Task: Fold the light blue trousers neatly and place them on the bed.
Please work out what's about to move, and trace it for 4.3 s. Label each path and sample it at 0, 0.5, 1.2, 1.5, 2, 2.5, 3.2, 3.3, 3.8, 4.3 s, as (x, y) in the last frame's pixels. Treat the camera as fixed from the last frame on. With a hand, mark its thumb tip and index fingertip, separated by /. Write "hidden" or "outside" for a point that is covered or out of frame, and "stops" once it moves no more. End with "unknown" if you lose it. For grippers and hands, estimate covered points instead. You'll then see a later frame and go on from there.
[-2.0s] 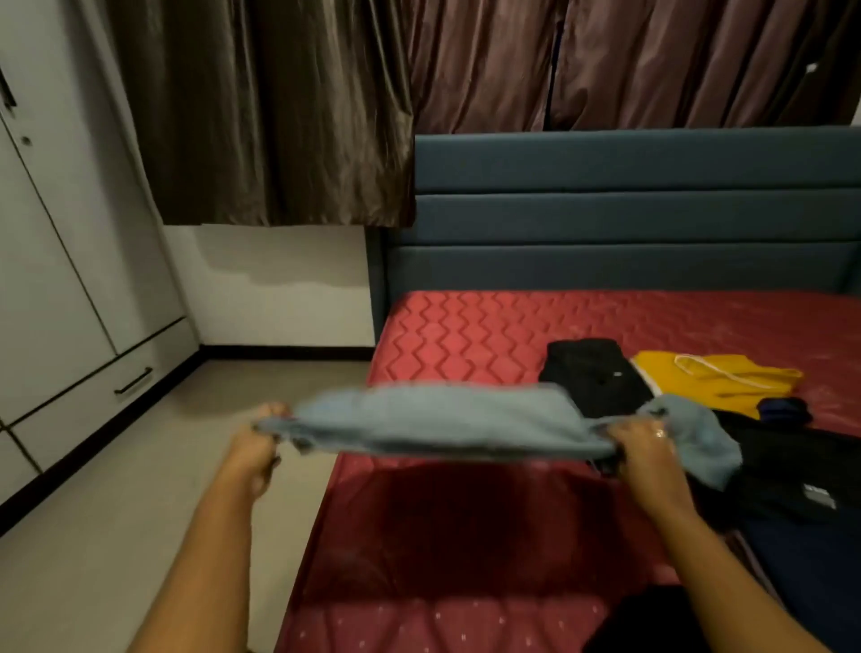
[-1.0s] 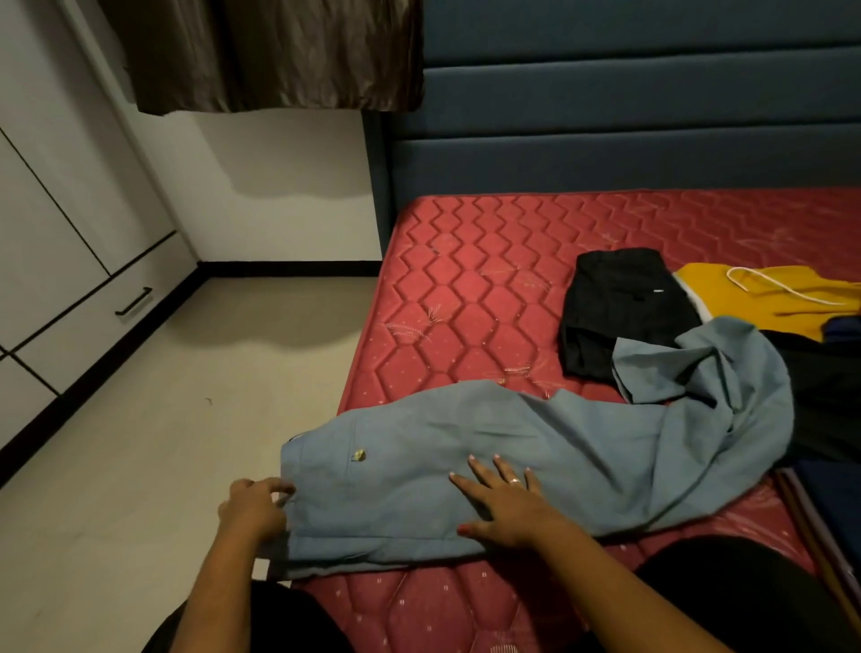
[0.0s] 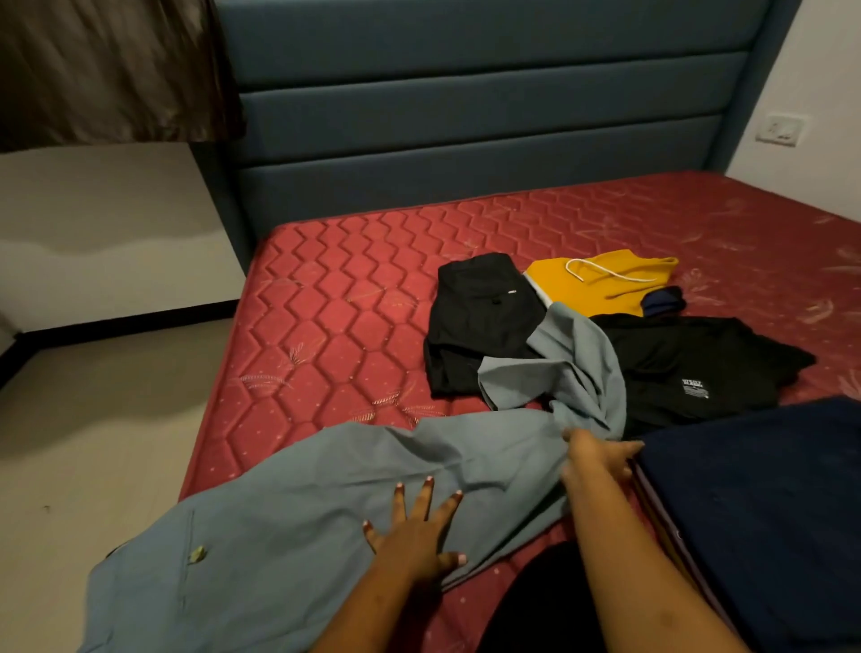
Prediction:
light blue trousers: (383, 491) (320, 513) (350, 512) (323, 520) (336, 512) (313, 526) (333, 537) (335, 535) (319, 515) (346, 494)
left hand: (464, 557)/(456, 489) (360, 427)/(401, 432) (277, 545)/(188, 515) (210, 547)/(161, 548) (132, 532)/(137, 529) (156, 606)/(141, 550) (114, 631)/(98, 595) (167, 588)/(157, 544) (451, 451)/(435, 425) (451, 413)/(443, 412)
right hand: (571, 435)/(633, 445) (412, 471)/(395, 423) (430, 513)/(395, 493) (404, 530)/(358, 495) (364, 554)/(336, 538) (324, 606)/(317, 550) (472, 513)/(470, 443) (490, 533)/(483, 471) (497, 561)/(482, 524) (508, 545)/(500, 546)

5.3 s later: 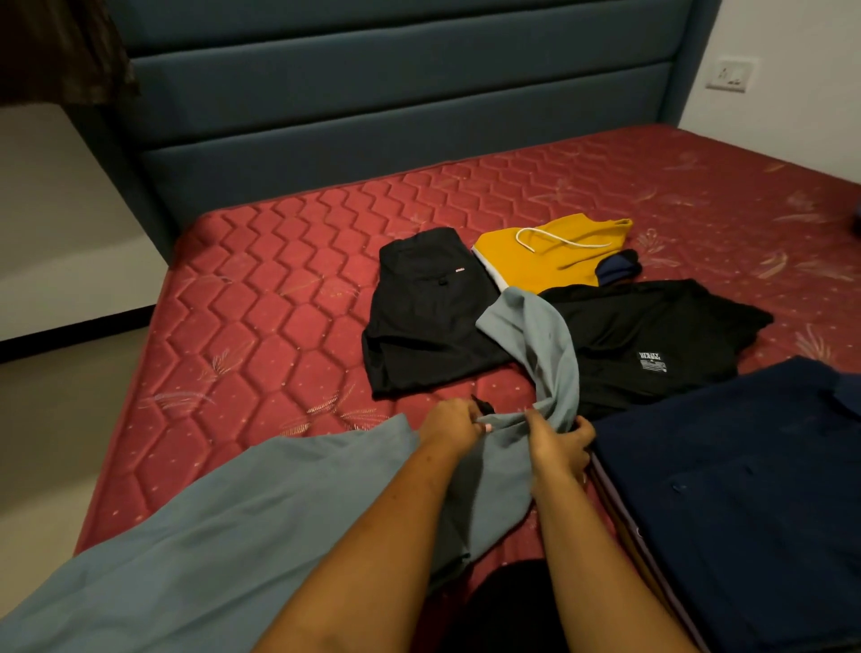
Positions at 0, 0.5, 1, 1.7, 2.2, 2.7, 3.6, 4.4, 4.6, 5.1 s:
light blue trousers: (309, 505) (339, 491) (332, 475) (486, 455) (374, 476) (390, 482) (406, 484) (444, 501) (334, 570) (261, 583)
left hand: (485, 420)/(475, 417) (494, 412)/(486, 391) (506, 340)/(506, 353) (518, 314)/(525, 316) (528, 458)/(517, 407) (559, 538)/(554, 491) (559, 485)/(591, 417) (380, 401)/(396, 388) (210, 464)/(267, 457) (96, 585)/(108, 586)
right hand: (526, 413)/(574, 421) (528, 376)/(533, 397) (528, 345)/(520, 337) (690, 270)/(635, 270) (726, 314)/(714, 310) (704, 364)/(729, 364) (725, 330)/(727, 319) (518, 268)/(536, 217) (271, 442)/(245, 365) outside/(9, 609)

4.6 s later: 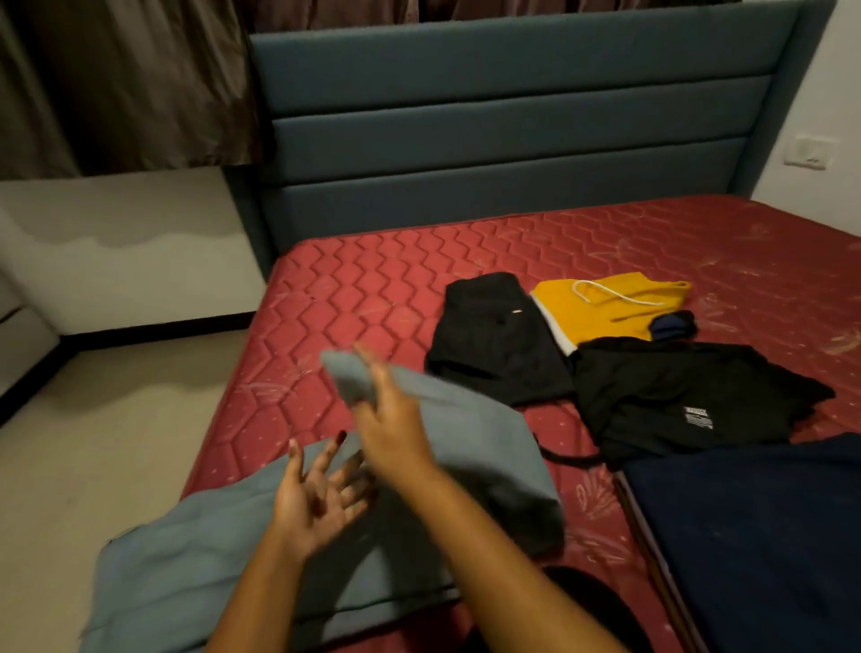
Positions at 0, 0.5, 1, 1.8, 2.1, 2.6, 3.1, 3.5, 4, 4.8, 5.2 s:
light blue trousers: (390, 532) (328, 540) (331, 537) (286, 543) (315, 547) (325, 526) (353, 525) (358, 527) (351, 534) (347, 532) (345, 541)
left hand: (301, 435)/(339, 441) (201, 518)/(211, 519) (162, 587)/(133, 565) (218, 471)/(214, 494) (286, 351)/(282, 361) (436, 473)/(424, 467) (476, 489)/(438, 463) (498, 485)/(457, 447) (485, 520)/(425, 446) (498, 543)/(462, 464) (456, 525)/(437, 477)
right hand: (355, 421)/(344, 359) (191, 576)/(154, 515) (209, 642)/(203, 572) outside/(195, 610) (373, 513)/(387, 456) (527, 516)/(561, 481) (557, 508)/(563, 474) (553, 525)/(539, 497) (575, 548)/(577, 526) (532, 471)/(553, 434) (582, 463)/(605, 438)

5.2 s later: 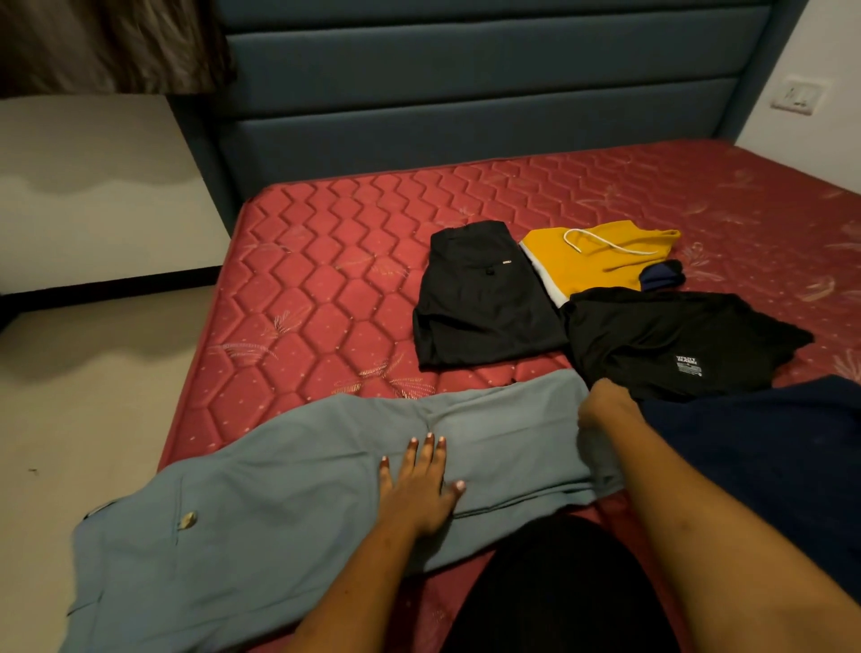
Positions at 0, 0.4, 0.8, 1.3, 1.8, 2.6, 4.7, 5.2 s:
light blue trousers: (343, 498) (267, 510) (281, 519) (248, 536) (247, 540) (233, 540) (124, 520) (285, 420)
left hand: (459, 479)/(436, 433) (338, 440)/(351, 426) (168, 517)/(176, 496) (152, 550)/(171, 498) (191, 488)/(179, 462) (171, 529)/(173, 492) unknown
right hand: (582, 414)/(603, 390) (427, 347)/(437, 341) (171, 546)/(154, 492) (272, 506)/(264, 431) (245, 493)/(237, 447) (196, 550)/(197, 514) (52, 429)/(62, 394) unknown

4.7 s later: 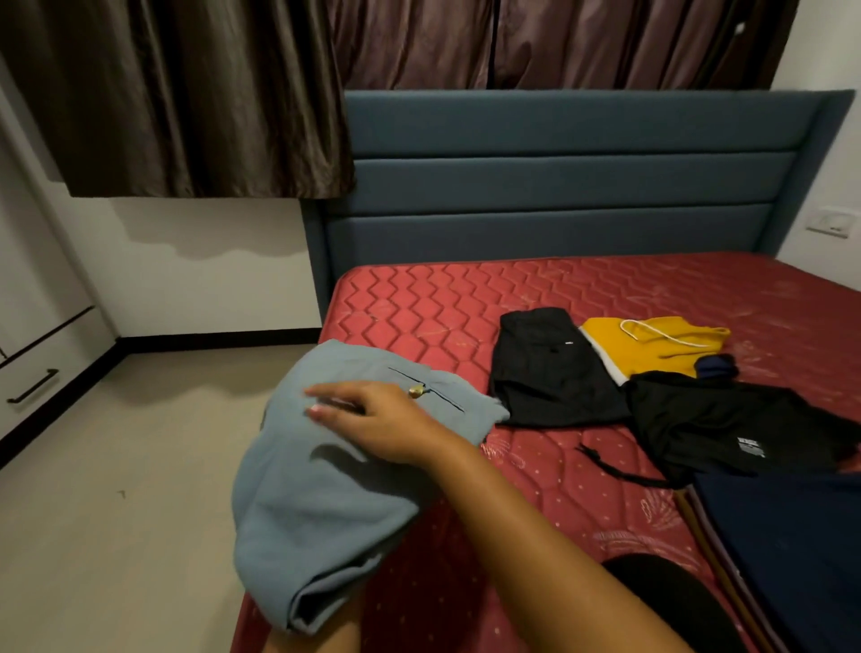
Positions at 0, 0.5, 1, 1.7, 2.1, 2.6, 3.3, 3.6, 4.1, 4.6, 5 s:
light blue trousers: (343, 478) (436, 431) (509, 394) (542, 367) (537, 369) (461, 393) (370, 384) stops
folded black trousers: (552, 370) (552, 370) (552, 370) (552, 370) (545, 439) (454, 469) (392, 461) (418, 354) stops
black garment with white label: (733, 428) (733, 428) (733, 428) (733, 428) (733, 428) (733, 428) (733, 428) (733, 428) (733, 428) (705, 426) (546, 432)

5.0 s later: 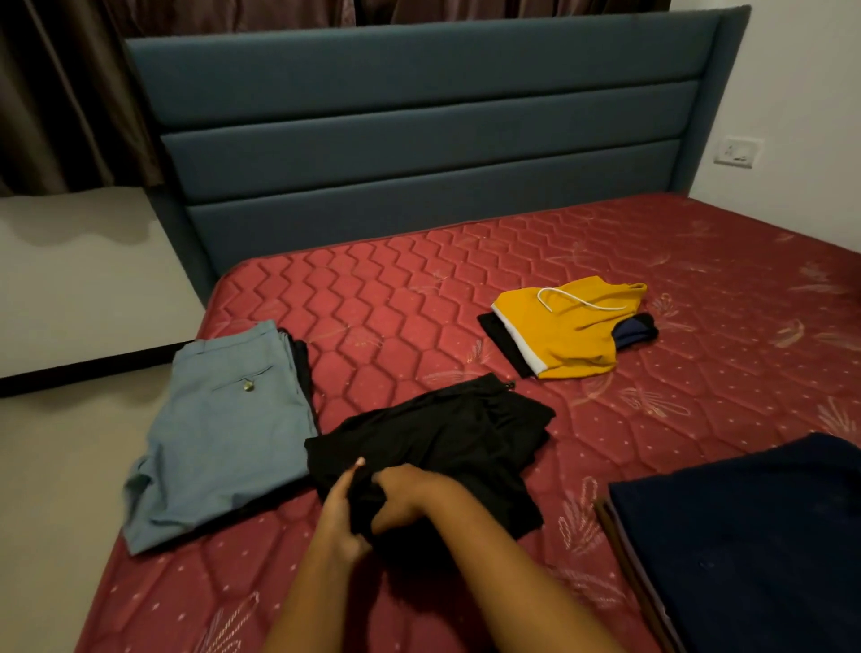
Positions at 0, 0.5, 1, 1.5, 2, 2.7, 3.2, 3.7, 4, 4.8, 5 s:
black garment with white label: (437, 460) (424, 483) (390, 373) (394, 383) stops
stack of folded shirts with navy polo: (747, 545) (747, 545) (747, 545) (747, 545) (747, 545) (778, 580) (624, 470) (584, 430) (594, 442) stops
left hand: (367, 462)/(396, 471) (363, 495)/(382, 495) (392, 395)/(389, 406) (424, 457)/(433, 459) (643, 533)/(661, 558) (667, 539)/(649, 524) (544, 443)/(529, 434) (640, 505)/(597, 444) outside outside (691, 649)/(675, 621)
right hand: (373, 532)/(374, 506) (447, 457)/(487, 453) (405, 330)/(405, 289) (407, 399)/(409, 374) (633, 543)/(667, 489) (712, 541)/(751, 512) (649, 451)/(712, 454) (632, 458)/(662, 430) outside outside outside

